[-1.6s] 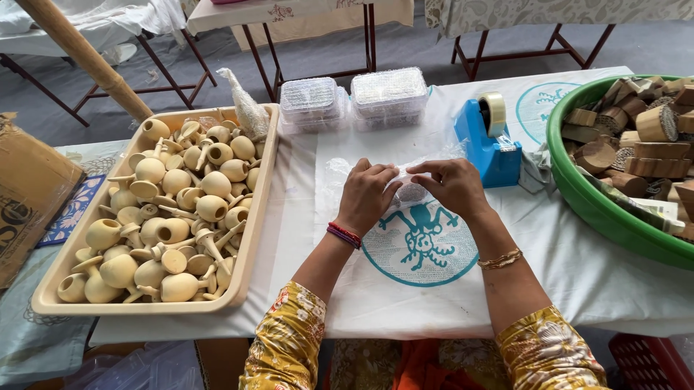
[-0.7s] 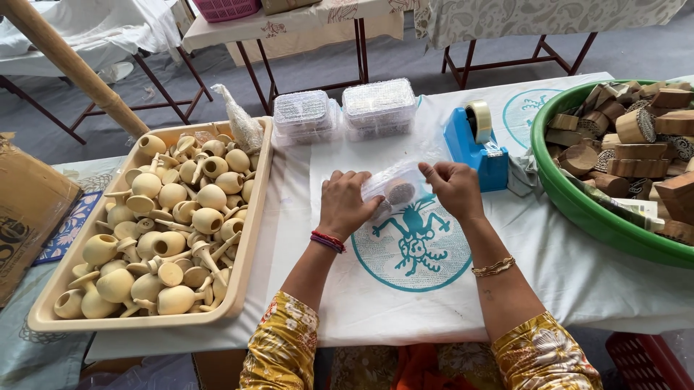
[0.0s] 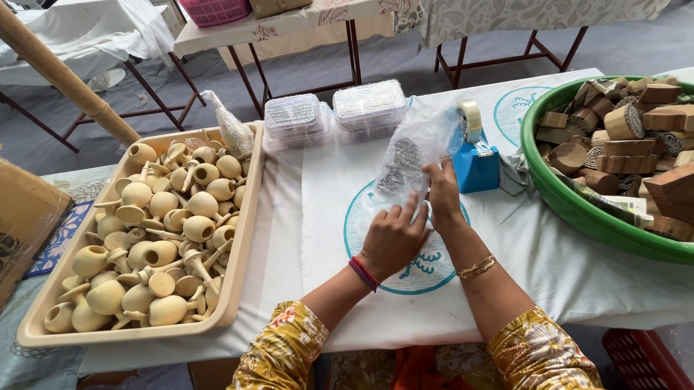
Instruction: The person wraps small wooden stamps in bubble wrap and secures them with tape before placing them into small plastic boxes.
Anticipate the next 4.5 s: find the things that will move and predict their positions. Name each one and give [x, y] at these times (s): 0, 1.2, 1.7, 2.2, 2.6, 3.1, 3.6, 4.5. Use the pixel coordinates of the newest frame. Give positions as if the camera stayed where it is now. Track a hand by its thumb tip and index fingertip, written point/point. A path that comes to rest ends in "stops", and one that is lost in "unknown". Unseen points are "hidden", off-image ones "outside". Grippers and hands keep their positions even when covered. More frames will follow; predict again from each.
bubble-wrapped plastic box of wooden stamps: [408, 160] [362, 197] [368, 194] [366, 192] [351, 192] [356, 199] [367, 194] [390, 205]
left hand: [418, 219]/[419, 198] [353, 177]/[337, 159] [342, 174]/[345, 164] [350, 183]/[342, 183] [312, 158]/[320, 157] [334, 169]/[339, 162] [357, 174]/[368, 176] [378, 183]/[373, 171]
right hand: [424, 167]/[429, 151] [377, 215]/[374, 164] [383, 209]/[379, 157] [381, 209]/[373, 162] [378, 211]/[362, 184] [379, 211]/[362, 185] [387, 199]/[390, 161] [400, 182]/[394, 172]

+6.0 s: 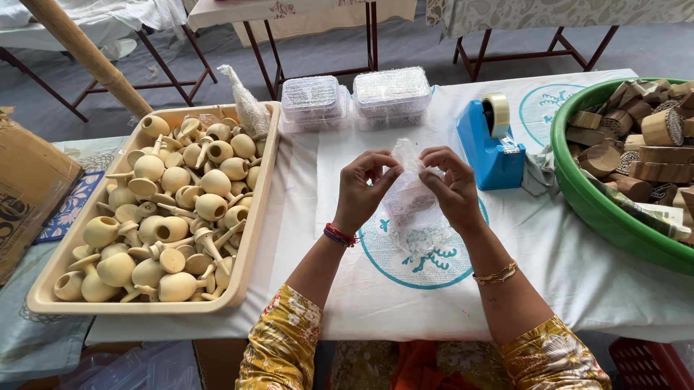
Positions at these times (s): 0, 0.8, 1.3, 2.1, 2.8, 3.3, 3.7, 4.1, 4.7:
bubble-wrapped plastic box of wooden stamps: [410, 197] [408, 197] [412, 202] [418, 206] [411, 206] [422, 209] stops
left hand: [398, 170]/[397, 165] [386, 166]/[388, 154] [404, 176]/[407, 162] [401, 185]/[411, 175] [407, 190]/[405, 162] [414, 188]/[419, 173] [426, 189]/[420, 166] [412, 183]/[418, 172] [423, 190]/[418, 168]
right hand: [421, 173]/[424, 167] [419, 171]/[418, 156] [413, 181]/[414, 155] [415, 195]/[415, 167] [417, 201]/[417, 180] [424, 178]/[423, 168] [428, 179]/[431, 173] [422, 198]/[419, 165] [427, 186]/[423, 172]

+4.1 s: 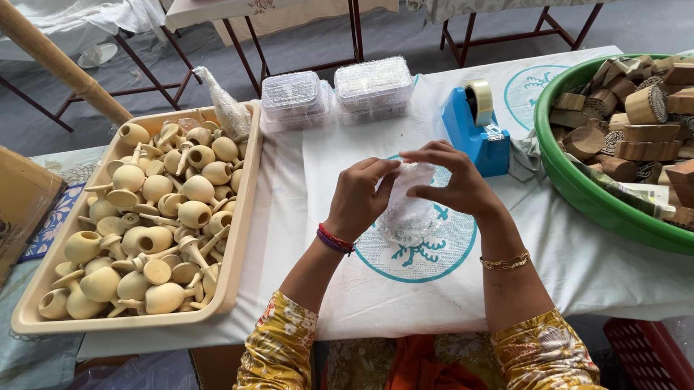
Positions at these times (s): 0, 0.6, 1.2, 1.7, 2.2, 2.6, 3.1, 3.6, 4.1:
bubble-wrapped plastic box of wooden stamps: [408, 199] [410, 203] [406, 202] [389, 171] [389, 170] [390, 168] [392, 167] [397, 166] [397, 169]
strip of clear tape: hidden hidden hidden hidden [493, 127] [497, 137] [505, 143] [461, 152] [410, 162]
left hand: [396, 176]/[401, 164] [408, 182]/[402, 161] [413, 193]/[413, 173] [387, 174]/[387, 159] [392, 178]/[393, 163] stops
right hand: [407, 191]/[401, 157] [411, 179]/[407, 164] [421, 182]/[417, 173] [496, 130]/[510, 130] [500, 124]/[503, 128] [509, 123]/[507, 126] [505, 146]/[522, 127] [452, 159]/[463, 149] [408, 168]/[417, 159]

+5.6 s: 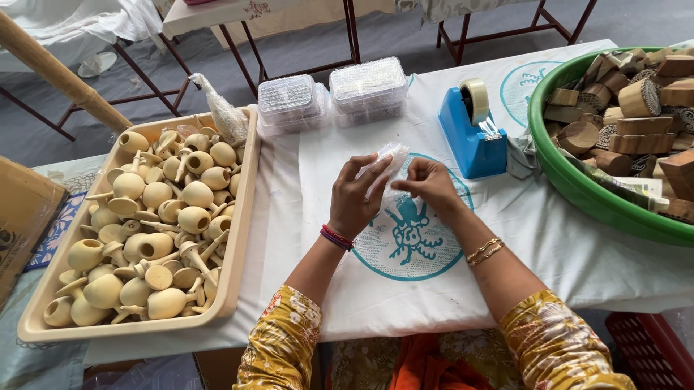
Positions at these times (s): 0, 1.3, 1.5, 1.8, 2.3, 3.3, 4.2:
bubble-wrapped plastic box of wooden stamps: [387, 166] [338, 146] [332, 141] [397, 142] [396, 165] [407, 158] [399, 164]
left hand: [386, 177]/[389, 158] [318, 146]/[291, 126] [299, 152]/[280, 142] [359, 172]/[341, 158] [376, 174]/[365, 143] [317, 150]/[317, 132] [395, 199]/[372, 162]
right hand: [393, 181]/[411, 182] [413, 165]/[412, 136] [376, 222]/[367, 168] [404, 161]/[404, 149] [415, 184]/[412, 162] [425, 173]/[420, 142] [403, 171]/[405, 153]

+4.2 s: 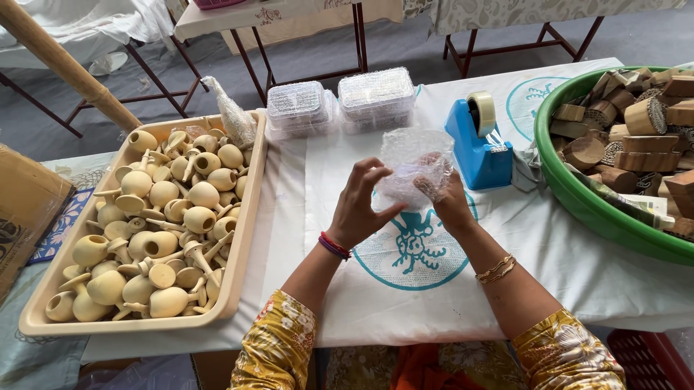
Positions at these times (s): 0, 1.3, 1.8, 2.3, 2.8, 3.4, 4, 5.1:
bubble-wrapped plastic box of wooden stamps: [412, 173] [411, 177] [414, 175] [402, 180] [403, 177] [394, 176] [401, 187] [397, 186]
left hand: [406, 207]/[386, 170] [387, 182]/[386, 168] [406, 191]/[394, 177] [393, 191]/[388, 171] [396, 190]/[388, 162] [381, 169]/[373, 172] [399, 192]/[403, 164] [408, 200]/[396, 162]
right hand: [415, 181]/[418, 163] [427, 171]/[419, 182] [427, 172]/[418, 181] [415, 181]/[406, 168] [406, 183]/[408, 168] [417, 173]/[407, 171] [405, 186]/[410, 172] [406, 190]/[408, 160]

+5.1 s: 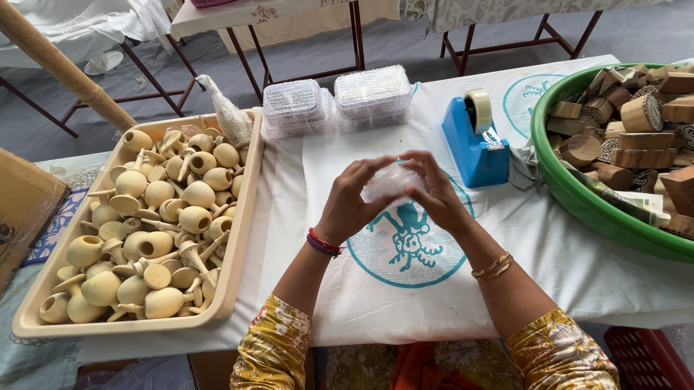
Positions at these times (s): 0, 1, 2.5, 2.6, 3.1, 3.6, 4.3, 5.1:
left hand: [403, 199]/[391, 161] [383, 175]/[382, 164] [401, 191]/[402, 164] [397, 189]/[400, 165] [389, 185]/[398, 168] [381, 177]/[392, 165] [394, 181]/[396, 168] [393, 187]/[393, 174]
right hand: [402, 189]/[403, 159] [399, 185]/[402, 177] [409, 181]/[410, 172] [407, 184]/[405, 166] [407, 181]/[404, 169] [403, 187]/[401, 172] [400, 176]/[398, 168] [401, 191]/[399, 175]

